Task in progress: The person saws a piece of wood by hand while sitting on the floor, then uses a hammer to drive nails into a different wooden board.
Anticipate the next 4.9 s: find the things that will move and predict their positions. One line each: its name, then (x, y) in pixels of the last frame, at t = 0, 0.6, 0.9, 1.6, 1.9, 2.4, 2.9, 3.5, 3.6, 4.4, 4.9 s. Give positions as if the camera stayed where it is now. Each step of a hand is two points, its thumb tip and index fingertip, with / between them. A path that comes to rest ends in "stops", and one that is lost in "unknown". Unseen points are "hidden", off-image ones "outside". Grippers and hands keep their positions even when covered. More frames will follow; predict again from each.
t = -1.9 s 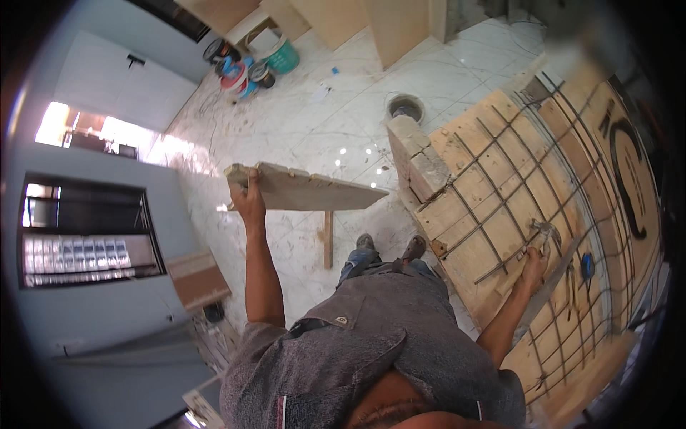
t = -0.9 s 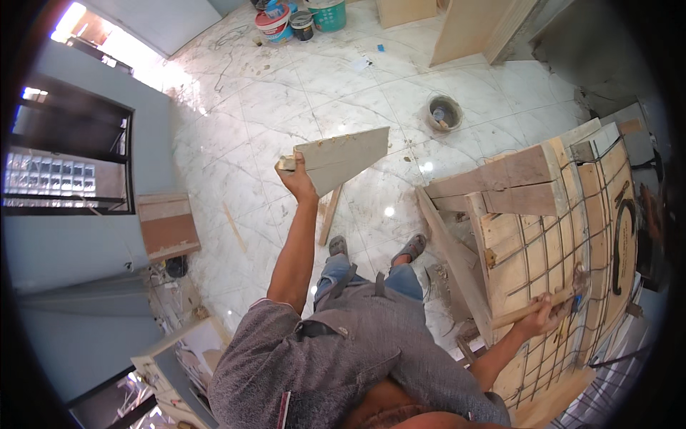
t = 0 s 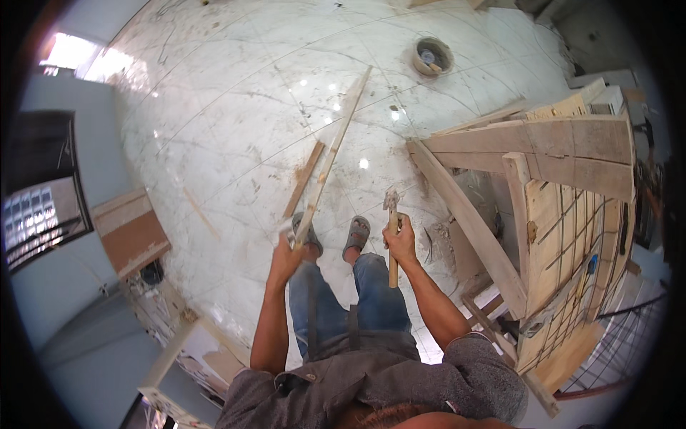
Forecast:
wide wooden board with notched edge: (336, 148) (354, 136) (365, 111) stops
claw hammer with wooden handle: (392, 220) (407, 213) (400, 168) (382, 160) (380, 157) (391, 160) (385, 162) (380, 156) (383, 154) (392, 132) (387, 151)
left hand: (304, 245)/(294, 228) (345, 225)/(339, 212) (367, 187)/(358, 175) (376, 187)/(368, 174) stops
right hand: (387, 228)/(393, 218) (402, 218)/(408, 205) (393, 181)/(401, 173) (378, 168)/(382, 162) (379, 165)/(381, 163) (382, 168)/(384, 163) (377, 168)/(383, 162) (378, 164)/(380, 163) (379, 163)/(379, 164) (385, 141)/(384, 141) (384, 159)/(381, 158)

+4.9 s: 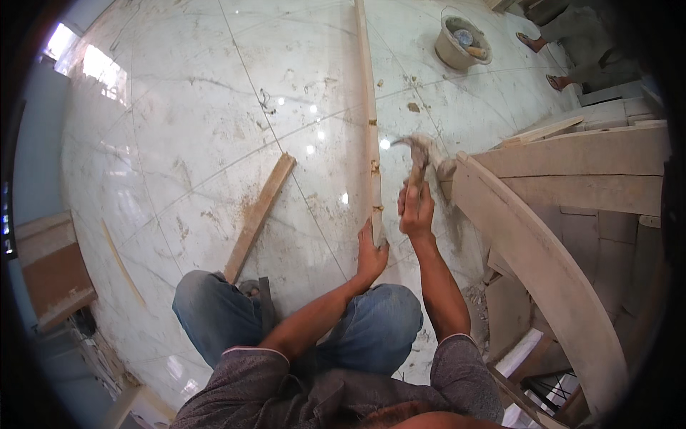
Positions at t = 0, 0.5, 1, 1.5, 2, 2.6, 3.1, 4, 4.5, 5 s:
wide wooden board with notched edge: (370, 110) (377, 118) (375, 113) (372, 112) (370, 113) (364, 112) (304, 110) (212, 130) (213, 127) (202, 127)
claw hammer with wooden handle: (417, 172) (430, 244) (407, 232) (417, 224) (406, 234) (434, 231) (373, 197) (315, 202) (340, 217) (288, 209)
left hand: (385, 242)/(369, 217) (392, 243)/(378, 216) (390, 238)/(379, 211) (385, 232)/(379, 209) (386, 239)/(373, 212) (369, 241)/(353, 211) (277, 239)/(267, 203) (292, 237)/(262, 222) (300, 235)/(270, 216) (291, 234)/(261, 214)
right hand: (414, 188)/(404, 185) (413, 254)/(411, 244) (402, 244)/(407, 236) (410, 242)/(405, 240) (400, 241)/(403, 239) (425, 248)/(415, 243) (369, 214)/(364, 215) (317, 220)/(318, 215) (319, 236)/(313, 221) (292, 226)/(297, 214)

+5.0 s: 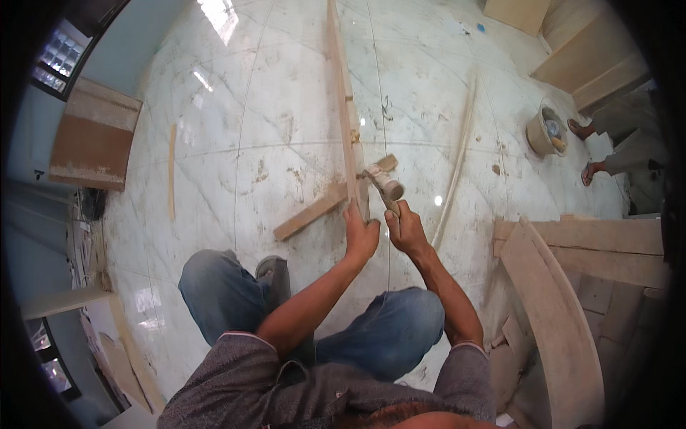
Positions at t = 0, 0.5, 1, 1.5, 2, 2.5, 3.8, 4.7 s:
wide wooden board with notched edge: (345, 97) (346, 98) (341, 93) (340, 113) (351, 119) (347, 113) (353, 115) (355, 130)
claw hammer with wooden handle: (388, 197) (417, 210) (383, 185) (376, 187) (368, 198) (358, 195) (366, 200) (374, 198)
left hand: (375, 222)/(355, 194) (373, 223)/(357, 199) (368, 215)/(352, 196) (356, 215)/(359, 215) (363, 214)/(369, 216) (361, 213)/(367, 214) (366, 214)/(373, 216) (374, 244)/(380, 246)
right hand: (386, 213)/(392, 206) (398, 217)/(393, 214) (383, 202)/(386, 201) (376, 207)/(377, 204) (362, 211)/(370, 211) (361, 210)/(370, 211) (367, 214)/(376, 211) (373, 214)/(379, 213)

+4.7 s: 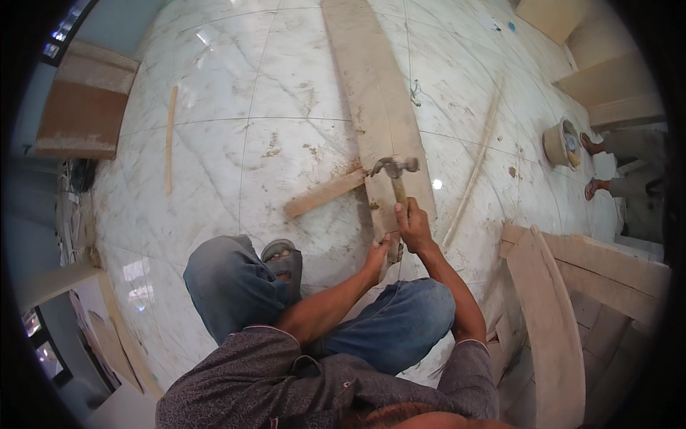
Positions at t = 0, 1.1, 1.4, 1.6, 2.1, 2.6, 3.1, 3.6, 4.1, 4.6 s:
wide wooden board with notched edge: (382, 110) (382, 112) (379, 110) (380, 111) (380, 111) (386, 117) (397, 126) (392, 129) (386, 120) (430, 95)
claw hammer with wooden handle: (399, 188) (406, 187) (395, 181) (384, 185) (404, 175) (423, 185) (490, 247) (439, 250) (426, 244) (445, 280)
left hand: (389, 234)/(394, 236) (389, 236)/(395, 238) (387, 234)/(394, 236) (388, 235)/(395, 238) (386, 232)/(387, 231) (398, 223)/(392, 219) (398, 216)/(396, 211) (386, 209)/(388, 207) (375, 204)/(373, 209) (395, 191)/(398, 195)
right hand: (397, 205)/(401, 204) (401, 200)/(407, 195) (393, 198)/(398, 199) (388, 200)/(395, 200) (401, 194)/(404, 199) (419, 203)/(419, 206) (476, 254)/(481, 253) (429, 266)/(443, 259) (418, 253)/(431, 246) (452, 255)/(452, 249)

